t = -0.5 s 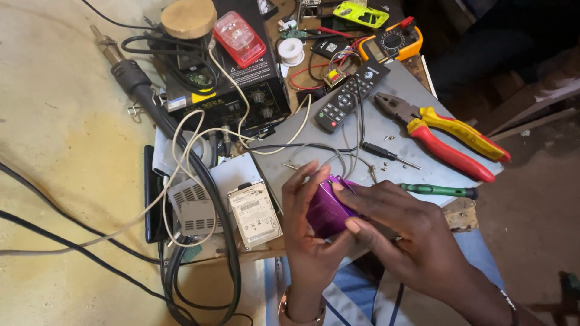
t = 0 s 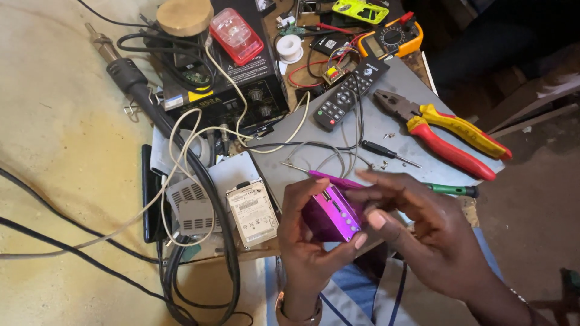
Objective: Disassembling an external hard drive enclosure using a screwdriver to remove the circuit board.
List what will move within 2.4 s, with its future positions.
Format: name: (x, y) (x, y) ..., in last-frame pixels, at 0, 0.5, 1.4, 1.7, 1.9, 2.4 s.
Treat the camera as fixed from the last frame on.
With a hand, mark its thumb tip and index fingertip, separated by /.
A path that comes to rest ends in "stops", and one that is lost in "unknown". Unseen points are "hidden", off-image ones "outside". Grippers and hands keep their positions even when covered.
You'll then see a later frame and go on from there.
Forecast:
purple metal enclosure: (332, 215) (336, 222) (335, 219) (338, 222) (340, 224) (340, 231)
left hand: (362, 234)/(326, 185) (364, 251)/(330, 186) (366, 254)/(330, 184) (369, 246)/(334, 193) (368, 248)/(335, 193) (362, 267)/(336, 197)
right hand: (370, 217)/(351, 179) (358, 233)/(351, 207) (361, 219)/(372, 233) (368, 221)/(360, 208) (374, 245)/(350, 196) (383, 246)/(355, 225)

